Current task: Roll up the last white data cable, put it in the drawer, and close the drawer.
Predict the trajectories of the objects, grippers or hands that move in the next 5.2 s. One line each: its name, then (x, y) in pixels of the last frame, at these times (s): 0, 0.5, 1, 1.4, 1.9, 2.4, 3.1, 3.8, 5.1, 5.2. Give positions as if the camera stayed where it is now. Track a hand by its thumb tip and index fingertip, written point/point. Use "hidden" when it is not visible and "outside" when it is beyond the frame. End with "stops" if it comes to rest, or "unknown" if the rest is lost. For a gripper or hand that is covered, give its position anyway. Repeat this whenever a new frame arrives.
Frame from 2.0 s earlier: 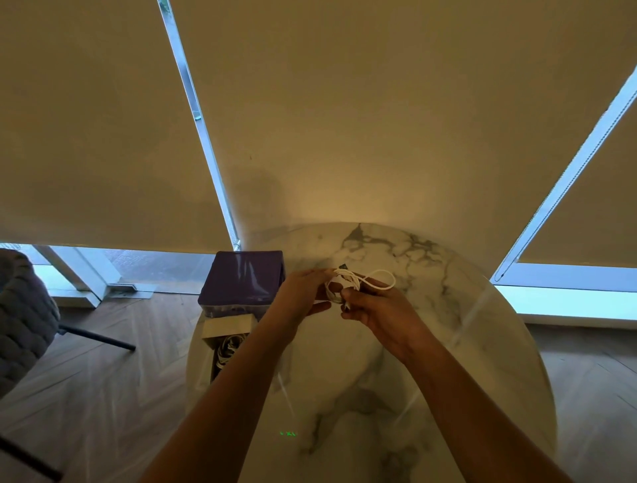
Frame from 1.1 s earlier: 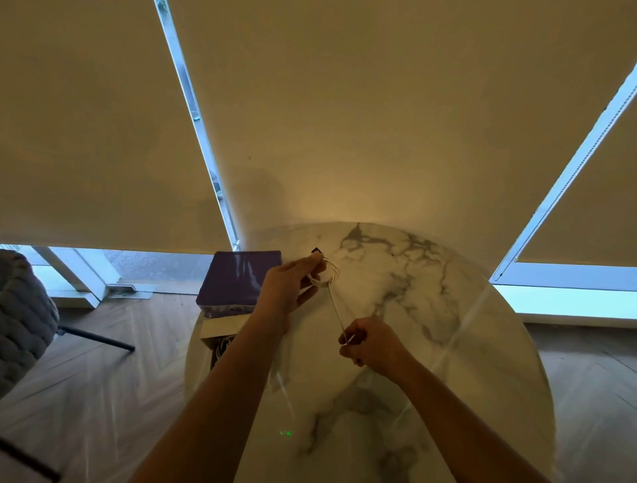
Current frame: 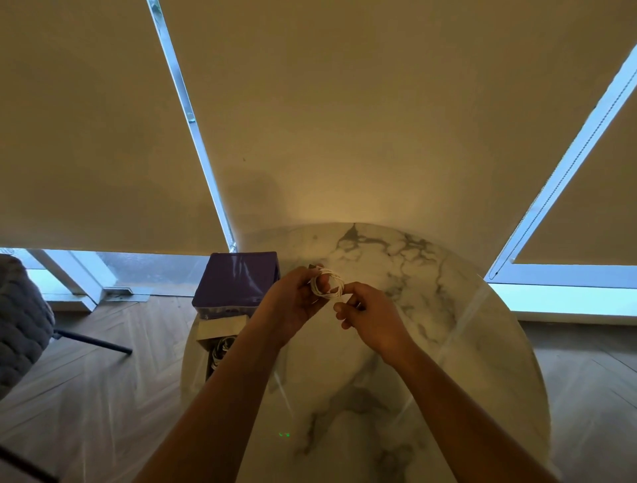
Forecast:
white data cable: (327, 285) (339, 279) (335, 288) (333, 282) (324, 279) (334, 284) (331, 277) (334, 283) (331, 298) (331, 295)
left hand: (318, 273)/(327, 271) (325, 273)/(335, 270) (327, 275)/(337, 280) (327, 268)/(331, 268) (313, 265)/(318, 264) (321, 273)/(324, 270) (320, 263)/(322, 257) (322, 270)/(326, 264) (332, 280)/(335, 279) (328, 274)/(331, 277)
right hand: (337, 303)/(333, 293) (360, 274)/(349, 274) (356, 276)/(348, 279) (350, 272)/(342, 269) (351, 306)/(344, 307) (347, 284)/(336, 280) (325, 335)/(321, 318) (328, 299)/(328, 297) (347, 298)/(340, 285) (351, 298)/(344, 288)

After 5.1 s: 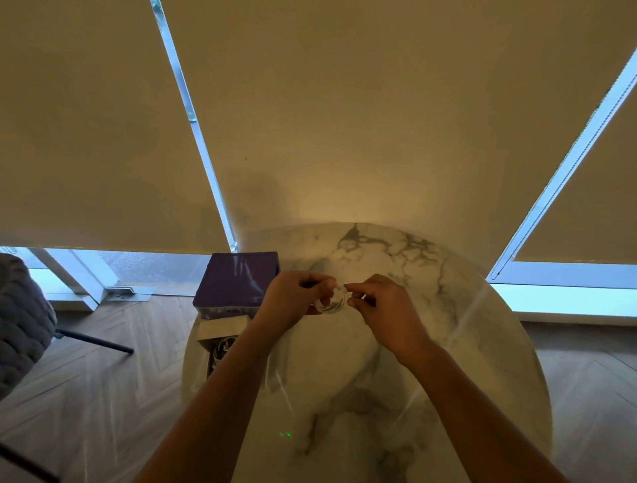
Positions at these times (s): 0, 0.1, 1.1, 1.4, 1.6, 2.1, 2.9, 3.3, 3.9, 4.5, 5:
white data cable: (332, 299) (333, 295) (336, 295) (337, 291) (338, 292) (337, 297) (334, 291) (325, 294) (330, 293) (322, 296) (285, 333)
left hand: (333, 280)/(336, 279) (329, 275)/(332, 278) (327, 275)/(331, 276) (326, 273)/(331, 272) (325, 273)/(327, 270) (327, 281)/(331, 278) (328, 272)/(336, 285) (320, 279)/(327, 289) (328, 272)/(332, 283) (319, 278)/(320, 279) (278, 320)/(288, 324)
right hand: (348, 298)/(342, 285) (352, 298)/(345, 288) (351, 294)/(335, 281) (337, 295)/(337, 280) (335, 294)/(334, 288) (336, 305)/(333, 304) (341, 297)/(338, 291) (330, 304)/(330, 293) (342, 292)/(335, 278) (337, 298)/(333, 284) (298, 326)/(295, 323)

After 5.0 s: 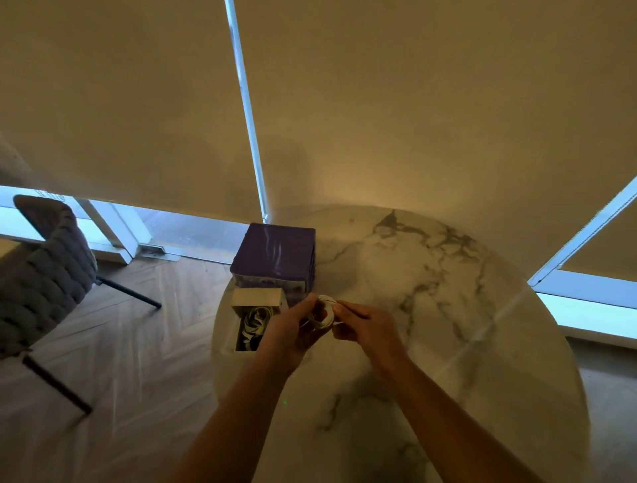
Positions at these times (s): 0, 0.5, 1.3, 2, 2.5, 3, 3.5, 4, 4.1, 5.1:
white data cable: (321, 312) (241, 321) (223, 309) (228, 308) (234, 316) (236, 318) (232, 323) stops
small white lidded box: (257, 314) (257, 314) (257, 314) (257, 314) (257, 314) (257, 314) (257, 314) (256, 321) (254, 323) (257, 327)
left hand: (315, 298)/(324, 303) (246, 331)/(246, 323) (245, 346)/(238, 330) (253, 317)/(247, 322) (255, 333)/(243, 329) (262, 337)/(247, 338) (227, 319)/(231, 321) (241, 308)/(234, 311) (239, 314)/(234, 315) (246, 313)/(239, 313)
right hand: (336, 307)/(332, 303) (287, 329)/(285, 332) (276, 317)/(276, 320) (274, 324)/(275, 326) (271, 336)/(274, 336) (277, 339)/(276, 334) (289, 315)/(287, 320) (272, 312)/(280, 295) (271, 317)/(276, 298) (270, 343)/(278, 322)

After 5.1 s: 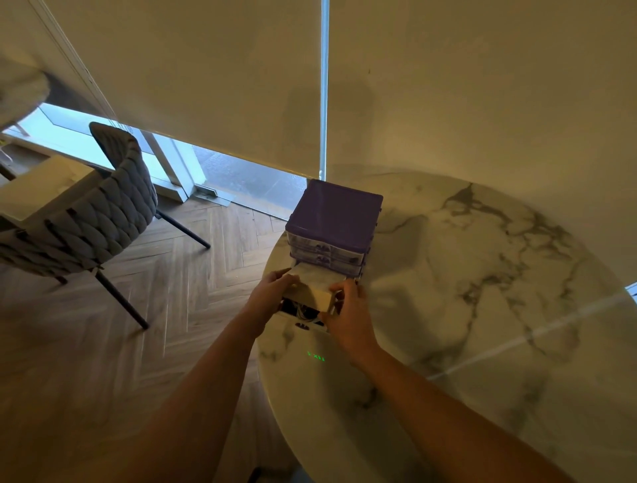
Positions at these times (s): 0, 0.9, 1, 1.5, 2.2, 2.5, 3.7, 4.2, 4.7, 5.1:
left hand: (299, 274)/(290, 272) (307, 283)/(290, 279) (308, 284)/(289, 279) (311, 326)/(292, 272) (311, 322)/(289, 283) (309, 321)/(287, 296) (297, 296)/(289, 293) stops
right hand: (320, 309)/(330, 289) (315, 303)/(332, 287) (315, 318)/(332, 289) (322, 316)/(331, 294) (323, 321)/(326, 301) (327, 332)/(324, 306) (326, 303)/(331, 292) (326, 308)/(340, 289) (325, 315)/(342, 291) (323, 320)/(341, 298)

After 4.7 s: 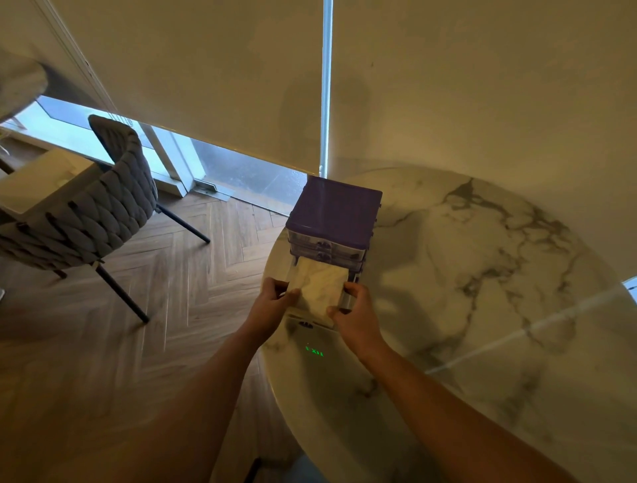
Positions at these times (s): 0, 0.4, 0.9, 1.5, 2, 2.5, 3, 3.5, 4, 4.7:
left hand: (299, 288)/(289, 284) (303, 287)/(289, 281) (306, 282)/(289, 278) (306, 278)/(288, 276) (308, 281)/(290, 277) (307, 282)/(290, 275) (307, 287)/(296, 270) (307, 293)/(300, 274) (297, 290)/(290, 286) (301, 284)/(284, 284)
right hand: (328, 306)/(345, 283) (326, 311)/(343, 290) (326, 312)/(344, 297) (329, 305)/(347, 294) (328, 311)/(342, 299) (331, 306)/(343, 280) (333, 301)/(343, 277) (333, 304)/(344, 279) (325, 307)/(334, 278) (328, 303)/(334, 277)

